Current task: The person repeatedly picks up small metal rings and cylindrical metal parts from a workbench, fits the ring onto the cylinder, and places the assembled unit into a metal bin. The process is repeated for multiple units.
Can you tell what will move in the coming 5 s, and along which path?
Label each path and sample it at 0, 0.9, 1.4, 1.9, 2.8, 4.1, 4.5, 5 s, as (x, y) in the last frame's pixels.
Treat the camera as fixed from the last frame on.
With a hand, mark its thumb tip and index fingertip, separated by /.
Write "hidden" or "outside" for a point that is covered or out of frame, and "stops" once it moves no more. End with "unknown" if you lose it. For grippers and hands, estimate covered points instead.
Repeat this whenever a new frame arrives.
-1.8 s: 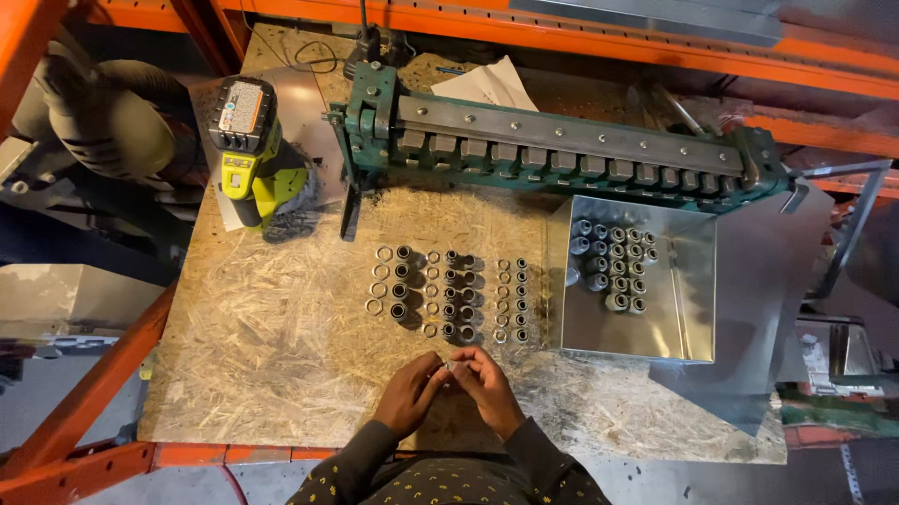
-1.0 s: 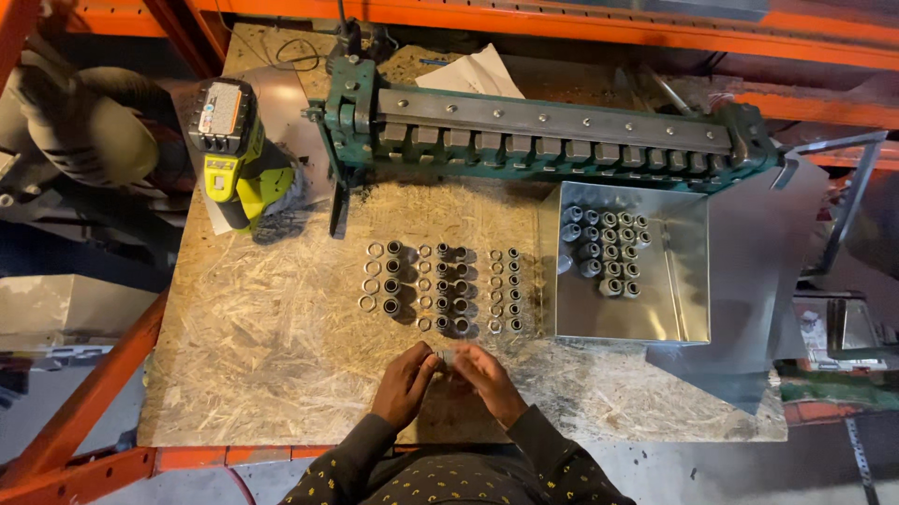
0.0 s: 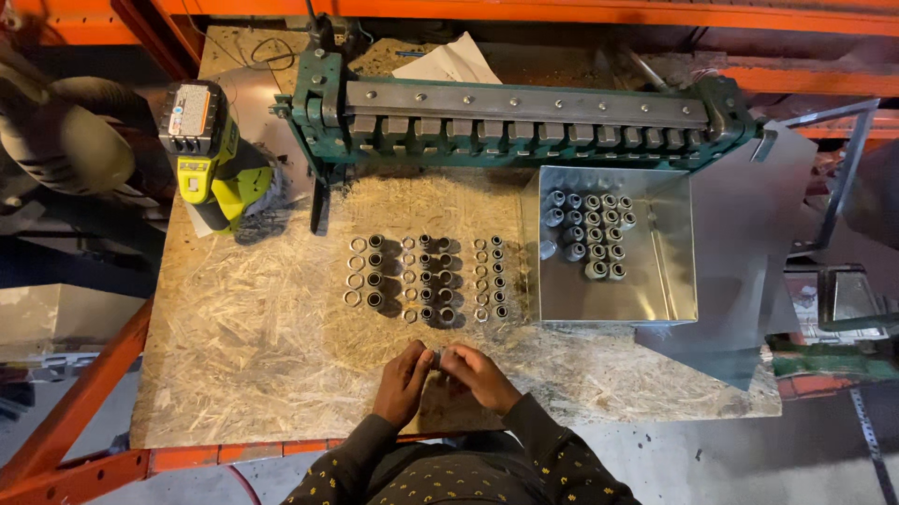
gray metal compression nut: (442, 359) (444, 361) (441, 362) (431, 361) (457, 344) (448, 336) stops
threaded metal connector body: (434, 359) (434, 361) (429, 362) (419, 360) (406, 359) (414, 371) (413, 376) (421, 367)
left hand: (430, 355)/(424, 372) (428, 353)/(424, 373) (424, 352)/(417, 374) (414, 351)/(405, 374) (391, 352)/(389, 371) (401, 382)/(399, 375) (399, 376)/(393, 388) (403, 374)/(408, 360)
right hand: (444, 358)/(433, 356) (450, 353)/(433, 353) (436, 377)/(443, 357) (432, 374)/(436, 353) (441, 351)/(455, 333) (410, 374)/(411, 364) (401, 385)/(408, 372) (411, 374)/(420, 360)

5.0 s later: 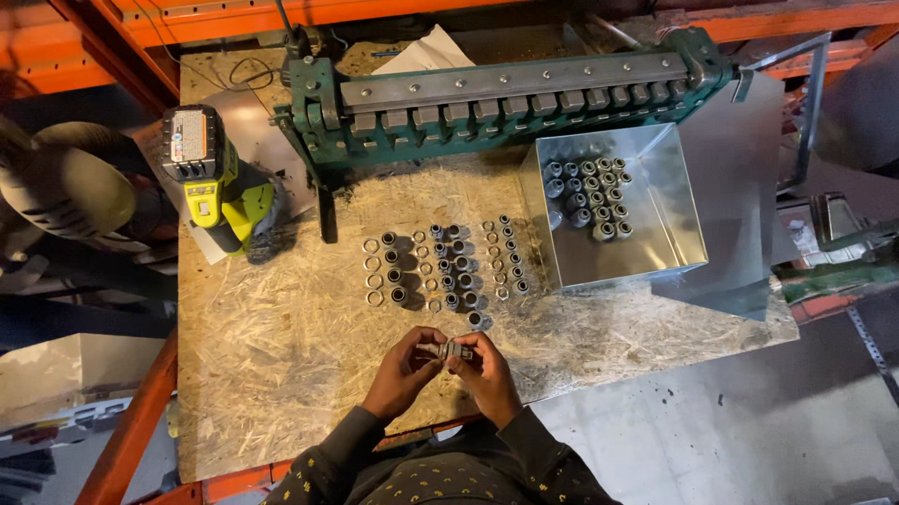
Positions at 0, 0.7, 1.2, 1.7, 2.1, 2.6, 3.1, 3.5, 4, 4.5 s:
threaded metal connector body: (458, 351) (461, 349) (457, 350) (453, 354) (464, 358) (457, 361) (457, 361) (464, 358) (464, 330) (462, 325)
left hand: (443, 360)/(445, 345) (435, 347)/(438, 326) (420, 335)/(433, 339) (423, 344)/(433, 337) (431, 415)/(452, 384) (417, 411)/(428, 375) (404, 357)/(420, 325) (395, 379)/(403, 361) (402, 382)/(402, 365) (434, 344)/(431, 340)
right hand: (450, 358)/(454, 346) (456, 357)/(458, 346) (453, 358)/(454, 347) (449, 361)/(451, 352) (461, 363)/(463, 354) (452, 363)/(453, 355) (457, 362)/(458, 355) (452, 362)/(464, 352) (454, 340)/(461, 319) (457, 339)/(462, 320)

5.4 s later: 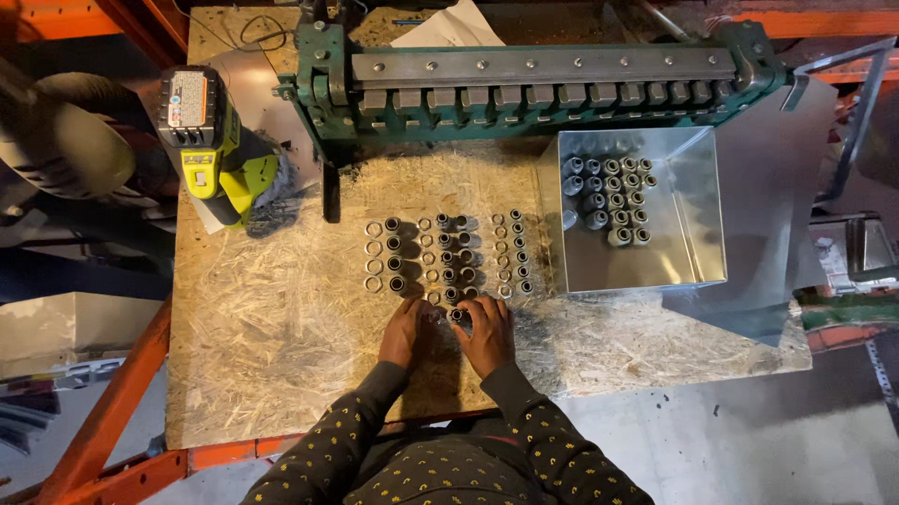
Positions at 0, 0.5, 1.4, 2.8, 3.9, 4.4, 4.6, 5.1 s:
large cylindrical metal connector: (641, 236) (641, 236) (641, 236) (641, 236) (631, 242) (517, 333) (464, 350) (424, 364)
large metal lock ring: hidden hidden hidden hidden hidden hidden (455, 351) (416, 364)
left hand: (429, 319)/(423, 301) (432, 321)/(423, 302) (435, 325)/(433, 308) (431, 324)/(417, 296) (427, 334)/(415, 315) (484, 365)/(480, 338) (455, 358)/(450, 349) (424, 380)/(420, 356)
right hand: (455, 332)/(460, 311) (453, 332)/(461, 308) (463, 327)/(457, 312) (606, 281)/(616, 269) (625, 250)/(631, 245) (518, 322)/(508, 316) (469, 338)/(463, 343) (433, 355)/(437, 347)

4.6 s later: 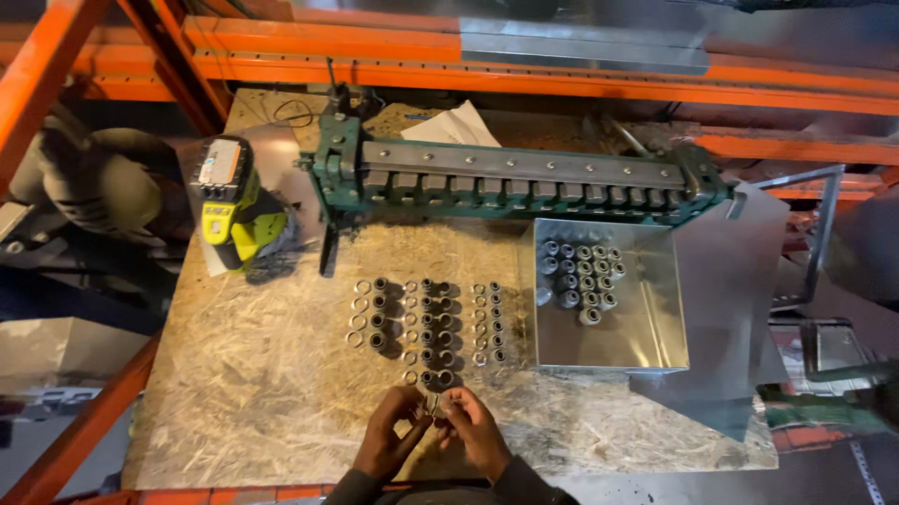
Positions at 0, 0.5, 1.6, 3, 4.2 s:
large cylindrical metal connector: (437, 408) (397, 420) (385, 403) (377, 409) (377, 402)
large metal lock ring: (428, 410) (389, 421) (379, 403) (369, 408) (366, 403)
left hand: (427, 415)/(423, 406) (394, 436)/(394, 411) (372, 410)/(375, 393) (369, 419)/(369, 395) (363, 408)/(367, 382)
right hand: (443, 398)/(438, 403) (407, 413)/(412, 407) (391, 404)/(389, 391) (384, 410)/(381, 398) (378, 413)/(382, 392)

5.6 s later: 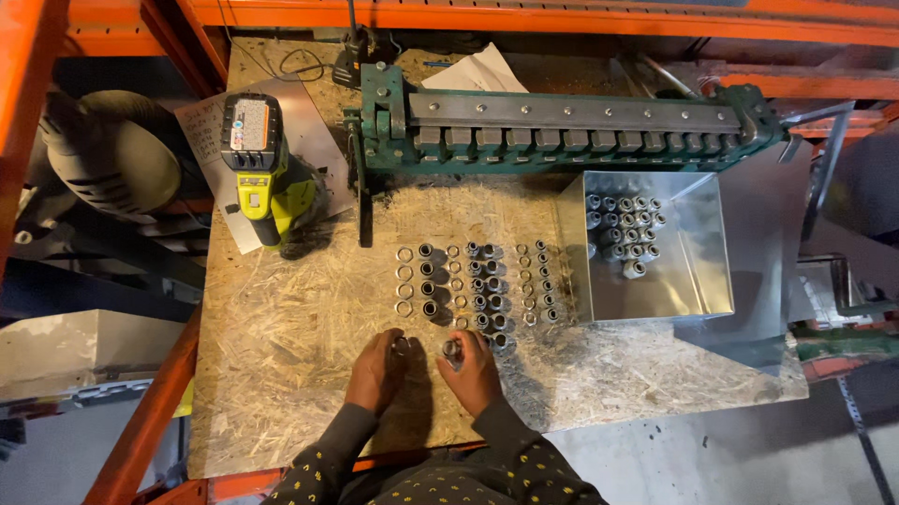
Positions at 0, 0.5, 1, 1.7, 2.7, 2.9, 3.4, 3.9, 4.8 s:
large cylindrical metal connector: (452, 349) (437, 335) (432, 330) (427, 331) (436, 329) stops
large metal lock ring: (400, 345) (404, 336) (403, 335) (404, 332) (411, 329) stops
gray cylindrical metal connector: (591, 250) (591, 250) (591, 250) (591, 250) (591, 250) (591, 250) (584, 247) (600, 259) (553, 362)
left hand: (404, 352)/(402, 333) (396, 343)/(399, 329) (402, 346)/(401, 342) (399, 340)/(401, 331) (518, 375)/(517, 362) (552, 364)/(556, 355) (561, 366)/(569, 357) (567, 365)/(570, 359) (547, 371)/(545, 365)
right hand: (439, 359)/(451, 339) (428, 351)/(440, 329) (424, 345)/(438, 325) (419, 344)/(436, 325) (589, 316)/(591, 306) (605, 303)/(605, 292) (577, 283)/(570, 265) (594, 278)/(590, 264) (542, 363)/(526, 357)

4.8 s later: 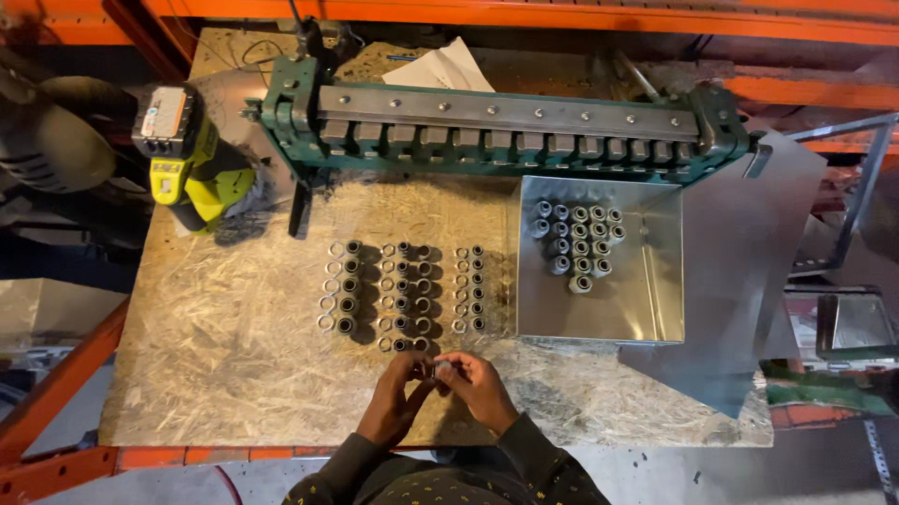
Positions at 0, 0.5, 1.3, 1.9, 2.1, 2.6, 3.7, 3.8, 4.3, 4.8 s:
gray cylindrical metal connector: (440, 369) (407, 378) (392, 389) (391, 392) (394, 387) (395, 384) (400, 378) (399, 377) (405, 373) (411, 369)
thin metal lock ring: (430, 369) (397, 378) (384, 386) (383, 389) (386, 384) (386, 381) (389, 376) (386, 374) (383, 360) (382, 360)
left hand: (436, 378)/(433, 372) (387, 365)/(391, 389) (369, 377)/(372, 374) (373, 374)/(375, 376) (386, 393)/(386, 371) (390, 393)/(390, 358) (390, 374)/(393, 381) (389, 367)/(382, 393) (387, 368)/(383, 349) (380, 370)/(384, 354)
right hand: (439, 369)/(433, 360) (405, 385)/(405, 369) (390, 393)/(393, 377) (389, 394)/(393, 378) (396, 390)/(399, 373) (397, 385)/(398, 371) (396, 384)/(401, 368) (395, 385)/(401, 368) (406, 377)/(412, 364) (410, 375)/(418, 358)

